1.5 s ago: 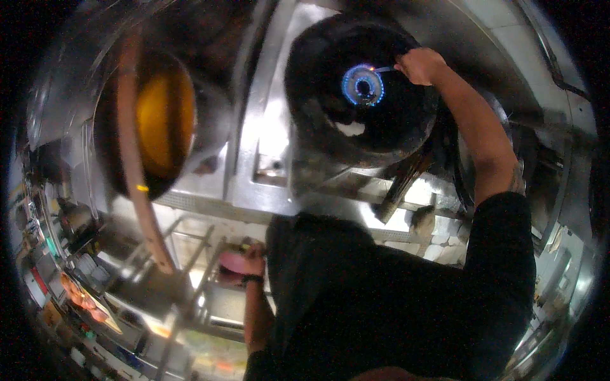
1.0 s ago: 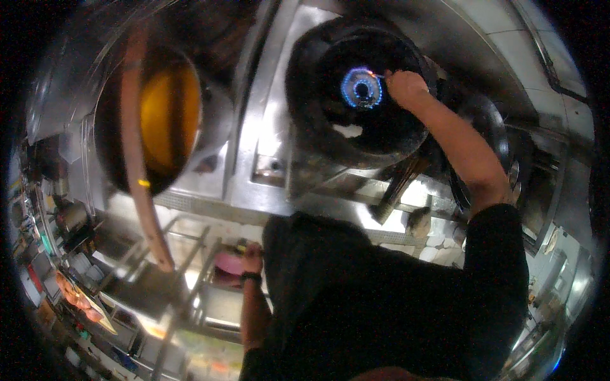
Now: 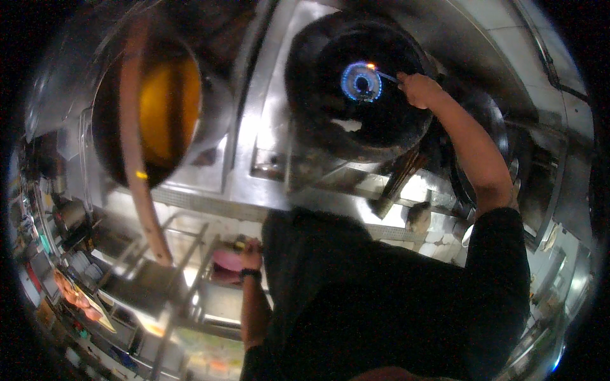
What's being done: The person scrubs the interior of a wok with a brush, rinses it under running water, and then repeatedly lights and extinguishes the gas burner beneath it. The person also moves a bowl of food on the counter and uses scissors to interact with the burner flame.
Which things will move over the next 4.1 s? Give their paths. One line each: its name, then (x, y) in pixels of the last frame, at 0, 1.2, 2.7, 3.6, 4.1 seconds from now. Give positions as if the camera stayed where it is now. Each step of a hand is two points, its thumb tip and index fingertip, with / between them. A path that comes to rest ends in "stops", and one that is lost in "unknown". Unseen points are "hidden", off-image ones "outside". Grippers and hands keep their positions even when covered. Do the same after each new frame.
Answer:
small knife with a narrow steel blade: (392, 78) (396, 77) (407, 224) (400, 261) (400, 258)
left hand: (256, 242)/(258, 241) (257, 243)/(258, 243) (274, 209)/(271, 209) (331, 212)/(329, 202) (326, 208)/(326, 200)
right hand: (402, 88)/(403, 81) (401, 78)/(408, 82) (409, 239)/(404, 239) (402, 271)/(397, 273) (402, 269)/(398, 270)

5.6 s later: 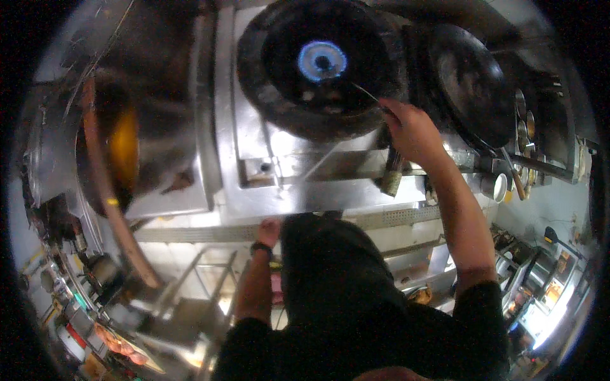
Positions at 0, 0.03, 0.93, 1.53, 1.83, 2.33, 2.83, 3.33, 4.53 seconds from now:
small knife with a narrow steel blade: (374, 98) (368, 93) (346, 82) (349, 88) (358, 80) (348, 81) (356, 75) (352, 77) (345, 76)
left hand: (278, 226)/(277, 224) (274, 228)/(273, 227) (256, 238)/(258, 235) (254, 241)/(255, 240) (251, 239)/(252, 239) (252, 244)/(254, 237) (280, 255)/(280, 253) (289, 251)/(290, 250) (296, 254)/(297, 252)
right hand: (390, 121)/(384, 104) (382, 114)/(376, 99) (355, 95)/(355, 86) (350, 100)/(350, 93) (361, 92)/(360, 85) (361, 88)/(357, 81) (368, 86)/(359, 78) (371, 86)/(357, 75) (365, 85)/(351, 79)

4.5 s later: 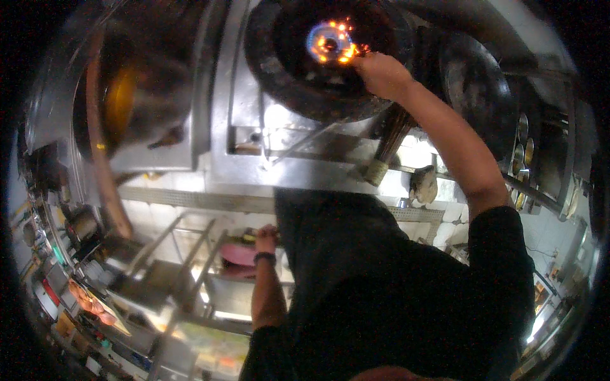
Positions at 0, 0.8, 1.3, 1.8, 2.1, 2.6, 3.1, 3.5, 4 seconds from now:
small knife with a narrow steel blade: (351, 62) (348, 62) (371, 60) (350, 62) (341, 61) (374, 60) (349, 63) (363, 61) (351, 60)
right hand: (368, 73)/(357, 65) (370, 74)/(358, 65) (378, 73)/(366, 65) (371, 74)/(360, 67) (365, 75)/(354, 64) (389, 73)/(377, 66) (367, 71)/(363, 66) (372, 74)/(367, 68) (365, 68)/(361, 63)

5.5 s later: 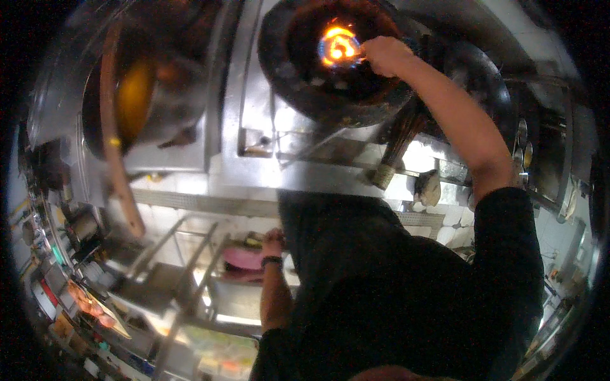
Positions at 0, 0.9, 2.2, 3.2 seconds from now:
small knife with a narrow steel blade: (357, 49) (361, 47) (410, 58) (404, 109)
left hand: (278, 229)/(280, 234) (279, 234)/(280, 235) (277, 235)/(275, 234) (258, 225)/(258, 223)
right hand: (375, 60)/(369, 54) (377, 55)/(372, 53) (419, 74)/(419, 59) (413, 129)/(412, 113)

